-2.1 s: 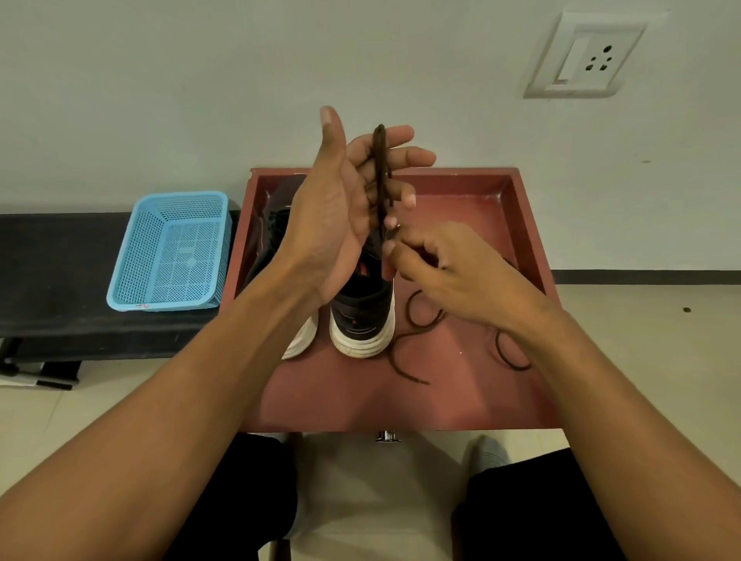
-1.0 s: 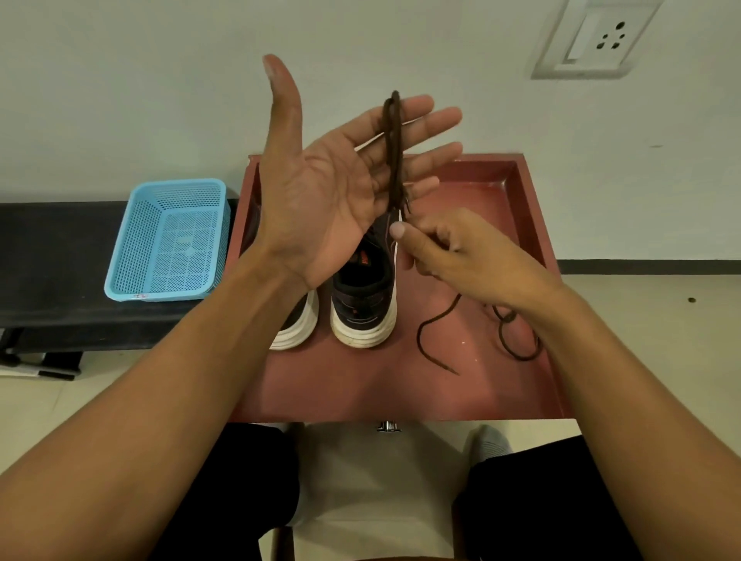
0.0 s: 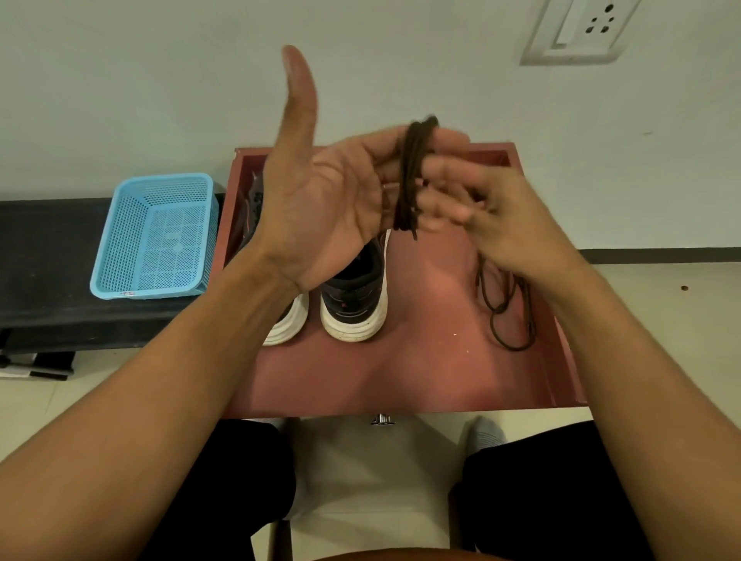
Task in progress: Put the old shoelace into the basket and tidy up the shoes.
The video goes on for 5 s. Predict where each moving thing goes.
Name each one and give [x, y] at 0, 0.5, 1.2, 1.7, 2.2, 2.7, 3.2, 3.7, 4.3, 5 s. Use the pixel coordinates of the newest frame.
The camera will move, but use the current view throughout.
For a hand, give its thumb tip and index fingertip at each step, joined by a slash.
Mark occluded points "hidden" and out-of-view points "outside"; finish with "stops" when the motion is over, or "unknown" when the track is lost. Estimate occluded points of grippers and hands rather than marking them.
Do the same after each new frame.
brown shoelace: [412, 174] [381, 179] [395, 178] [160, 170] [129, 240] [141, 269] stops
left hand: [294, 85]/[456, 154] [314, 102]/[422, 167] [368, 128]/[390, 174] [144, 158]/[156, 158] [115, 235]/[106, 233] [125, 255]/[112, 242] [121, 253]/[104, 236] [132, 239]/[116, 229] [272, 210]/[269, 181] [464, 253]/[458, 238]
right hand: [429, 179]/[424, 212] [386, 185]/[401, 221] [410, 160]/[382, 165] [182, 148]/[171, 157] [147, 231]/[152, 229] [157, 252]/[148, 248] [155, 250]/[150, 239] [160, 239]/[153, 225] [295, 195]/[301, 184] [514, 249]/[502, 247]

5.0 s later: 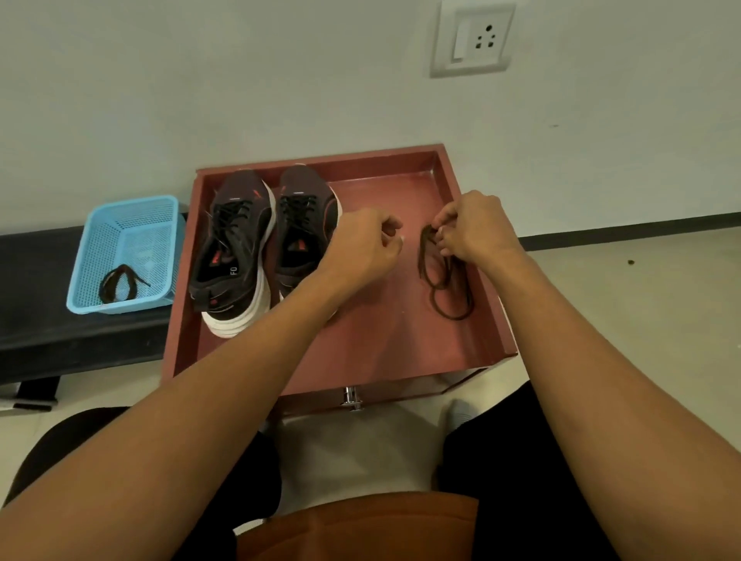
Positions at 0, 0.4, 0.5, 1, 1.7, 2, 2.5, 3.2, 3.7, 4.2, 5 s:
brown shoelace: [446, 272] [446, 272] [444, 266] [392, 245] [359, 264] [351, 253] [302, 234] [359, 234] [296, 212] [347, 231] [305, 214]
left hand: [401, 239]/[396, 227] [425, 245]/[416, 249] [420, 240]/[411, 245] [358, 192]/[373, 209] [303, 202]/[346, 204] [317, 184]/[361, 212] [286, 172]/[308, 165] [353, 201]/[385, 227] [293, 171]/[327, 177] [342, 206]/[382, 228] [272, 157]/[351, 210]
right hand: [446, 232]/[434, 231] [457, 221]/[444, 217] [445, 222]/[431, 211] [375, 207]/[367, 208] [348, 221]/[326, 209] [355, 220]/[333, 213] [320, 269]/[311, 266] [371, 178]/[382, 196] [313, 269]/[322, 293] [369, 168]/[377, 191] [342, 183]/[358, 216]

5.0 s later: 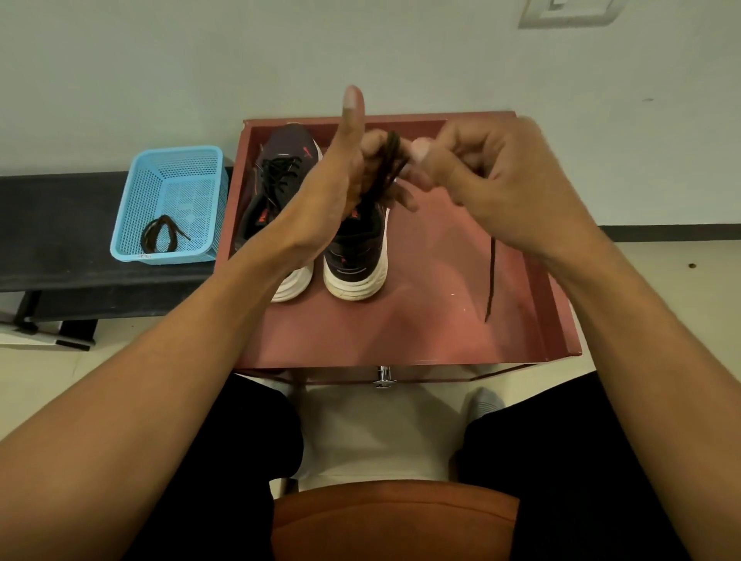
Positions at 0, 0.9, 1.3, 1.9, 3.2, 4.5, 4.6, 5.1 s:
brown shoelace: [386, 171] [378, 161] [416, 192] [349, 154] [202, 235] [191, 229] stops
left hand: [346, 102]/[421, 174] [306, 79]/[419, 144] [372, 104]/[453, 191] [330, 92]/[346, 146] [175, 216]/[175, 213] [225, 170]/[229, 142] [244, 178]/[246, 146] [282, 261]/[272, 222]
right hand: [426, 139]/[437, 180] [400, 179]/[426, 224] [448, 128]/[451, 171] [367, 153]/[352, 148] [196, 206]/[191, 200] [266, 162]/[268, 156] [290, 160]/[290, 155] [312, 245]/[320, 229]

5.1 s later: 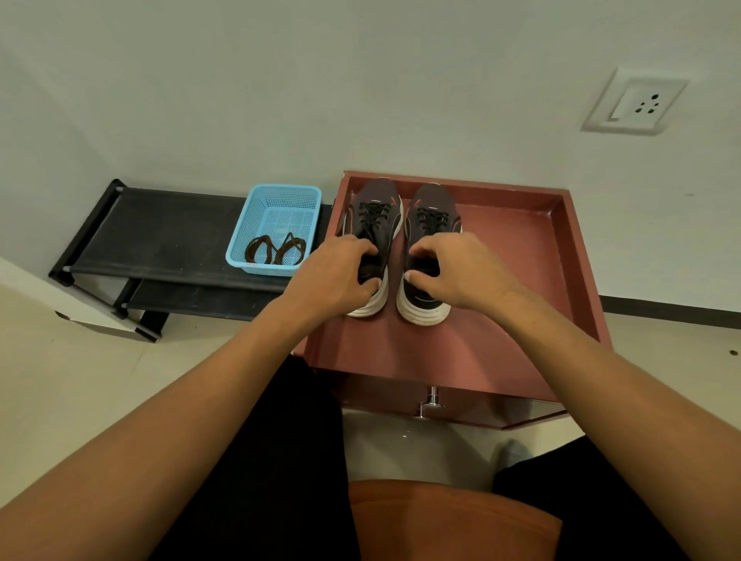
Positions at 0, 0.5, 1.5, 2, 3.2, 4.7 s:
black sneaker with white sole: [372, 241] [366, 246] [150, 212] outside [127, 304] [144, 301]
black sneaker with white sole: [428, 245] [421, 251] [217, 210] [39, 374] [153, 302] [174, 301]
left hand: [377, 282]/[371, 251] [364, 281]/[373, 263] [167, 260]/[182, 229] outside/[19, 392] [113, 313]/[124, 294] [127, 317]/[95, 285]
right hand: [405, 273]/[410, 262] [413, 290]/[400, 254] [235, 264]/[210, 219] [59, 426]/[57, 403] [152, 318]/[145, 307] [122, 312]/[117, 279]

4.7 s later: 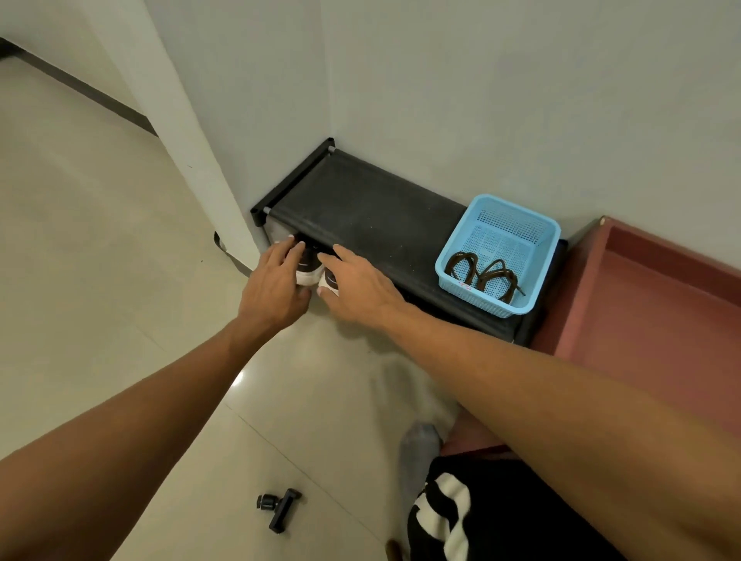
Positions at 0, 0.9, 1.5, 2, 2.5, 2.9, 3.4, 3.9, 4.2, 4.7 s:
black phone holder clamp: [280, 508] [280, 508] [280, 508] [280, 508] [280, 508] [282, 507] [266, 474] [270, 353] [286, 299] [438, 222]

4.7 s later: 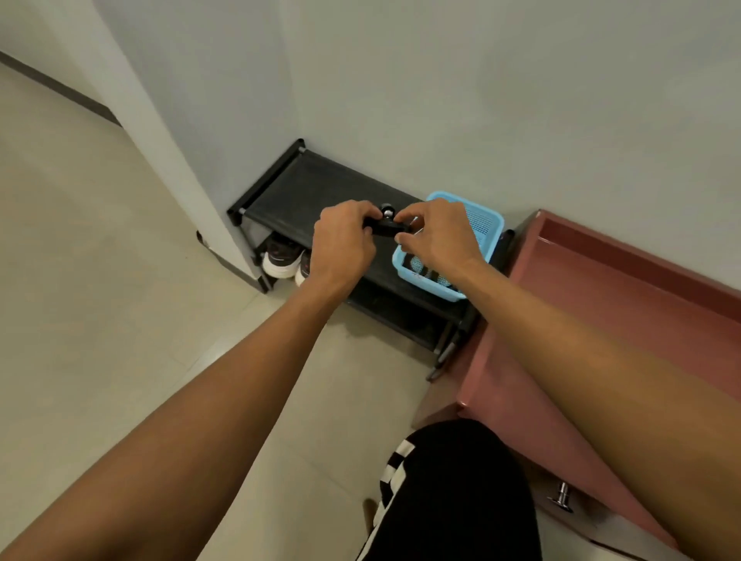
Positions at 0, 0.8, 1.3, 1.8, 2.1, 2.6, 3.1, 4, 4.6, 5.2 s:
black phone holder clamp: [388, 223] [440, 235] [438, 240] [438, 240] [438, 240] [438, 240] hidden hidden hidden hidden
left hand: [365, 228]/[376, 212] [422, 233]/[432, 218] [440, 229]/[439, 211] [548, 245]/[545, 202] [734, 294]/[731, 233] outside outside outside outside outside
right hand: [399, 235]/[397, 216] [452, 245]/[448, 235] [448, 237]/[459, 222] [563, 239]/[578, 209] outside outside outside outside outside outside

